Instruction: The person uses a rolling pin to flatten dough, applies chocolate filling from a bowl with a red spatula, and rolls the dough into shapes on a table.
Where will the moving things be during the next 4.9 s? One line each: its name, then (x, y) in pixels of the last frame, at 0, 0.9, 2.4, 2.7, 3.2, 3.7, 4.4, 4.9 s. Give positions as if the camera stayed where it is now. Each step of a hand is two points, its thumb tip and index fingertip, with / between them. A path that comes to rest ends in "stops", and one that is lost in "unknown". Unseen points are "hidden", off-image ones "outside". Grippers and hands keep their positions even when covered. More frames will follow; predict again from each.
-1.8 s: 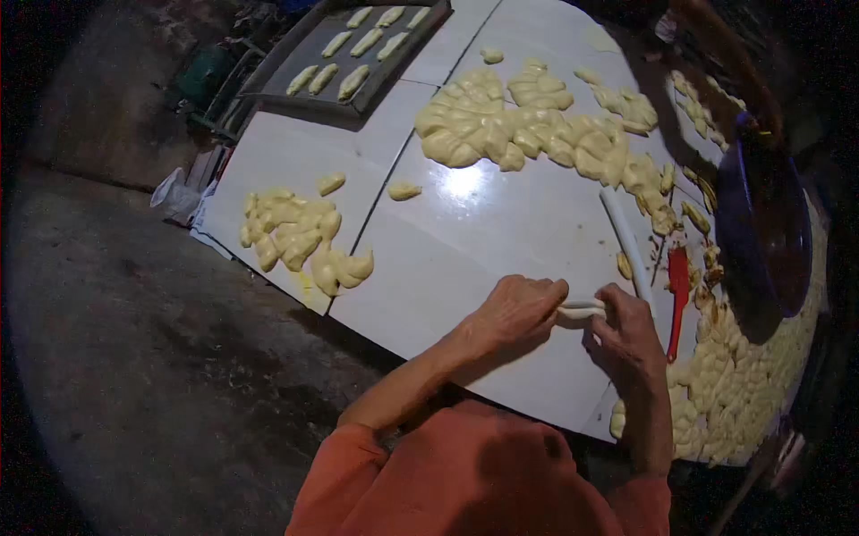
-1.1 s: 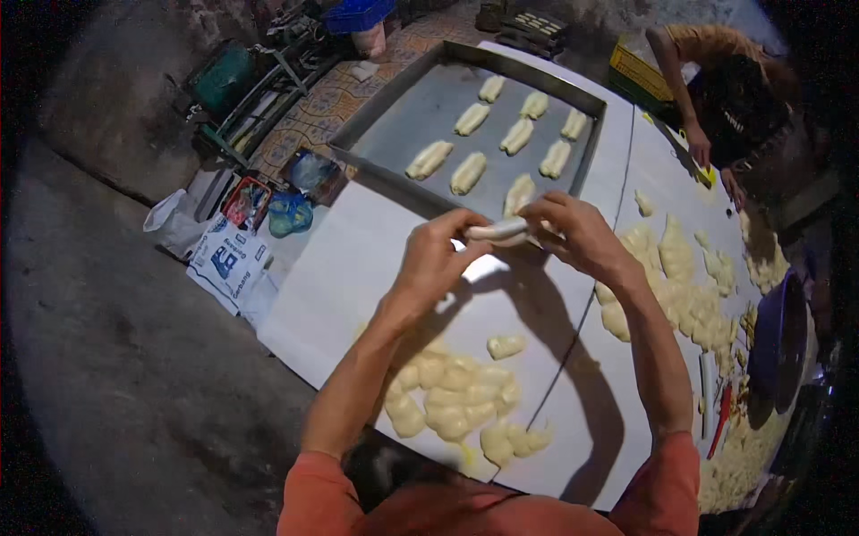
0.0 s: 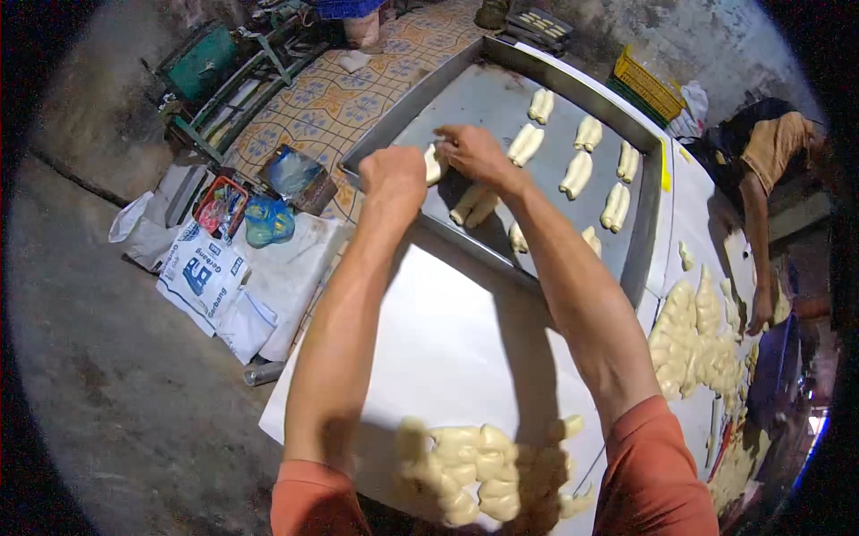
oval dough piece: (552, 468) (552, 468) (552, 468) (583, 467) (655, 491) (642, 472) (628, 475) (633, 474)
left hand: (406, 176)/(407, 173) (366, 507)/(341, 481) (518, 485)/(517, 460) (544, 485)/(553, 456) (561, 488)/(555, 478) (612, 504)/(623, 478) (611, 520)/(627, 488) (619, 505)/(635, 470)
right hand: (439, 147)/(436, 132) outside/(518, 520) (559, 476)/(574, 454) (580, 472)/(586, 455) (661, 497)/(662, 472) (643, 473)/(646, 468) (621, 504)/(643, 466) (698, 440)/(711, 428)

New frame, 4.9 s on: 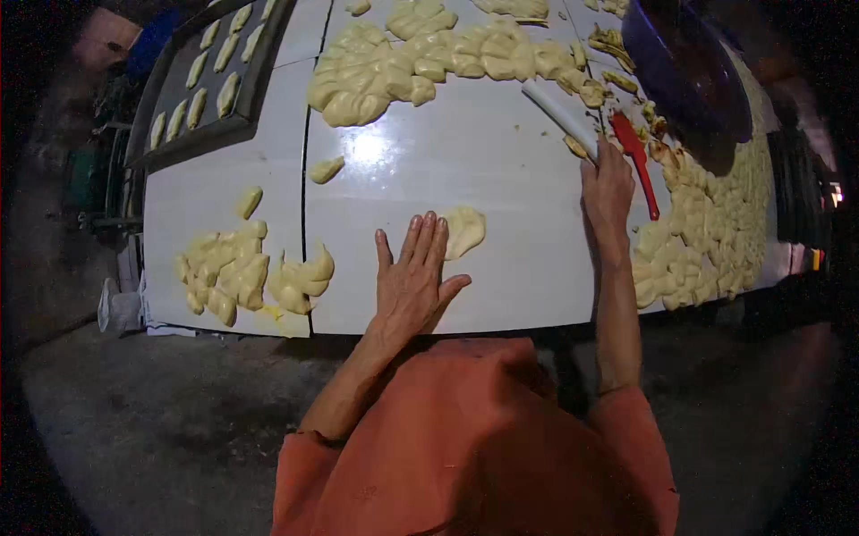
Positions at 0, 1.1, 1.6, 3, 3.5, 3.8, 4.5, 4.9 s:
oval dough piece: (460, 232) (449, 207) stops
wider dough piece: (248, 202) (248, 202) (248, 202) (248, 202) (248, 202) (248, 202) (312, 202) (531, 218)
white rolling pin: (569, 126) (442, 164) (460, 229) (459, 140) (518, 129) stops
left hand: (466, 281)/(441, 223) (419, 132)/(388, 95) (445, 207)/(425, 163) (406, 141)/(389, 102) (459, 212)/(428, 164) (390, 241)/(358, 206) (258, 256)/(244, 240) (476, 272)/(476, 237)
right hand: (583, 163)/(597, 142) (452, 141)/(457, 95) (474, 231)/(470, 184) (491, 163)/(489, 137) (450, 209)/(452, 156) (424, 197)/(420, 172) (322, 205)/(316, 192) (540, 224)/(535, 210)

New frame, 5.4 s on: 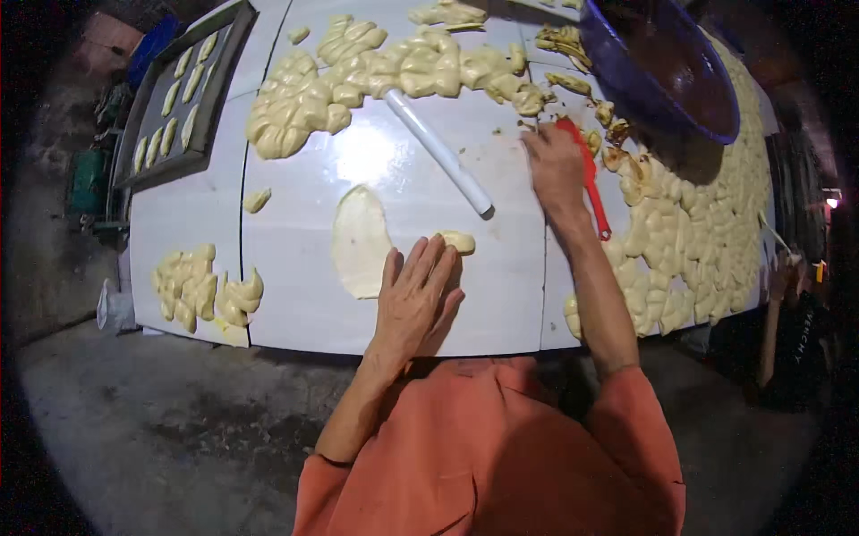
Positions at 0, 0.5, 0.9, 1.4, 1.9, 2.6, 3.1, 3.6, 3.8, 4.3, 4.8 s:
white rolling pin: (439, 150) (439, 150) (439, 150) (456, 195) (453, 203) (467, 240) (470, 277) (457, 180) (439, 174) (513, 137) (513, 137)
red spatula: (589, 174) (589, 174) (589, 174) (589, 174) (589, 174) (589, 174) (589, 174) (589, 174) (589, 174) (589, 174) (599, 153)
left hand: (454, 293)/(448, 248) (479, 313)/(456, 260) (475, 302)/(454, 247) (448, 276)/(415, 225) (421, 166)/(397, 133) (448, 241)/(432, 199) (460, 299)/(438, 254) (423, 138)/(403, 109) (413, 131)/(393, 98) (471, 335)/(460, 283) (469, 330)/(459, 287)
right hand: (528, 151)/(524, 135) (453, 291)/(448, 232) (475, 261)/(474, 217) (496, 212)/(494, 179) (468, 163)/(475, 125) (482, 252)/(476, 207) (498, 285)/(485, 249) (460, 131)/(467, 93) (471, 173)/(461, 137) (478, 283)/(474, 241) (606, 181)/(611, 177)

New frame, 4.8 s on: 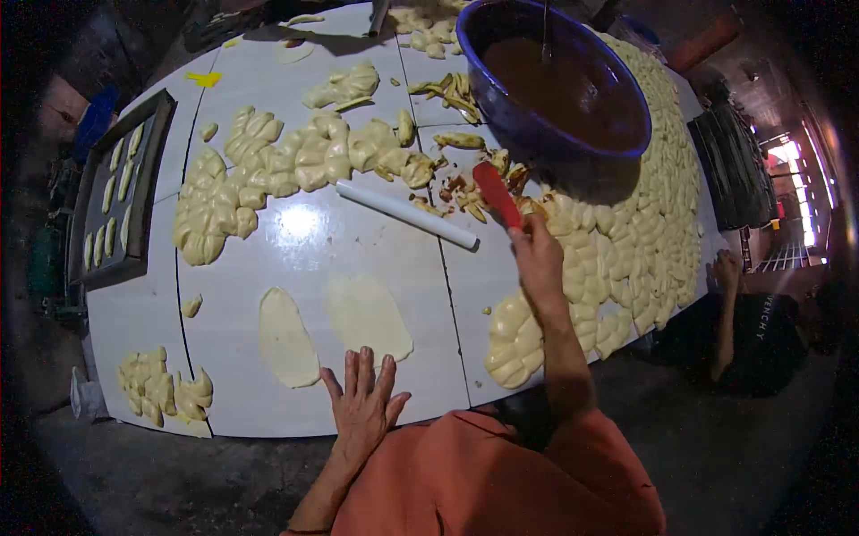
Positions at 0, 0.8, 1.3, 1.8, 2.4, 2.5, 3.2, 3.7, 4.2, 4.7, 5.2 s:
red spatula: (502, 204) (556, 123) (580, 124) (447, 278) (390, 339) (388, 328) (298, 360) (313, 349) (579, 101) (551, 108) (458, 168)
right hand: (513, 230)/(519, 224) (558, 129)/(566, 128) (580, 126)/(583, 137) (480, 268)/(481, 257) (434, 326)/(440, 316) (427, 322)/(435, 310) (339, 353)/(359, 344) (365, 337)/(375, 329) (583, 123)/(588, 131) (562, 120)/(569, 132) (519, 162)/(517, 174)

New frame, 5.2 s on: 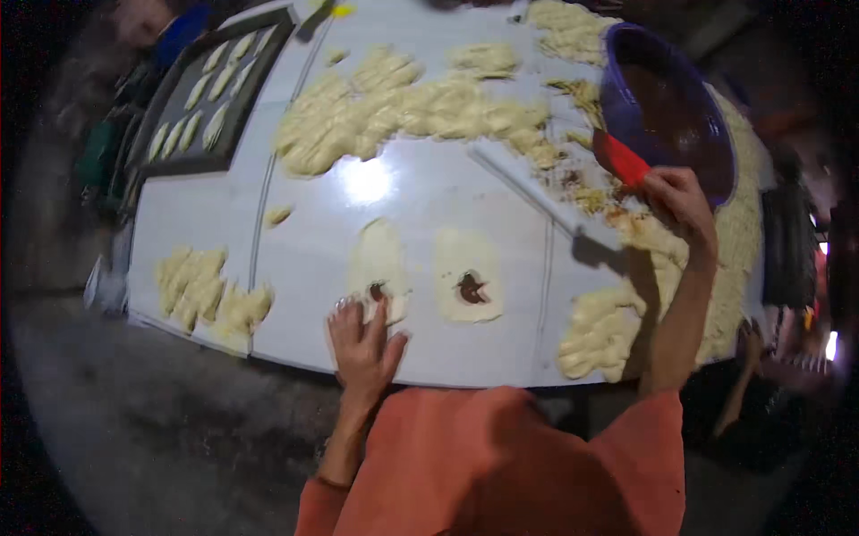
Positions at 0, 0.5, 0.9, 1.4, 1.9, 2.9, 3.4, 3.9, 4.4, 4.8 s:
red spatula: (627, 165) (338, 286) (381, 270) (693, 185) (654, 219) (598, 252) stops
banana slice: hidden hidden hidden hidden hidden hidden (589, 202) (473, 292) (470, 294) (479, 289)
left hand: (404, 334)/(384, 302) (409, 346)/(398, 317) (391, 340)/(385, 315) (381, 338)/(378, 318) (375, 338)/(372, 316) (371, 338)/(367, 318) (377, 335)/(372, 315) (376, 331)/(370, 310) (431, 331)/(430, 309) (471, 302)/(466, 287)
right hand: (641, 179)/(634, 189) (444, 283)/(448, 277) (478, 284)/(480, 283) (695, 215)/(697, 204) (644, 243)/(647, 248) (578, 214)/(590, 211) (580, 209)/(586, 198) (483, 298)/(482, 286) (590, 189)/(592, 177) (577, 191)/(578, 186)

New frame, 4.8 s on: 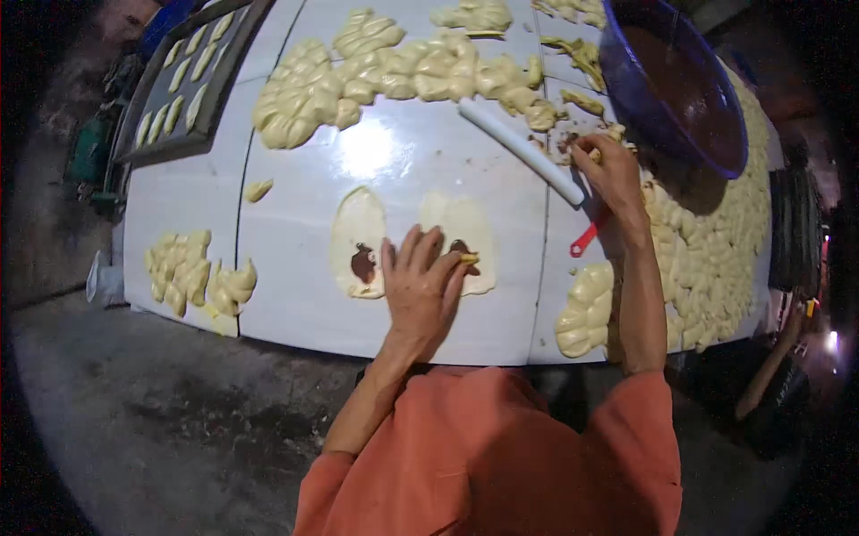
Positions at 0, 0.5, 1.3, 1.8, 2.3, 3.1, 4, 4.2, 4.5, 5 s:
wider dough piece: (460, 241) (460, 241) (460, 241) (460, 241) (455, 243) (453, 231) (454, 224) stops
small banana slice: (592, 155) (455, 250) (467, 256) (465, 257) (468, 255) hidden hidden hidden hidden hidden
left hand: (458, 272)/(452, 257) (439, 279)/(432, 258) (446, 265)/(442, 258) (447, 276)/(448, 256) (429, 275)/(427, 265) (440, 254)/(435, 244) (434, 241)/(439, 226) (428, 245)/(431, 229) (431, 248)/(432, 227) (439, 241)/(440, 221)
right hand: (570, 151)/(572, 146) (454, 273)/(450, 259) (476, 267)/(480, 260) (477, 271)/(475, 256) (496, 270)/(494, 261) (473, 246)/(480, 238) (481, 244)/(482, 224) (492, 247)/(497, 227) (488, 242)/(486, 212) (480, 237)/(480, 219)

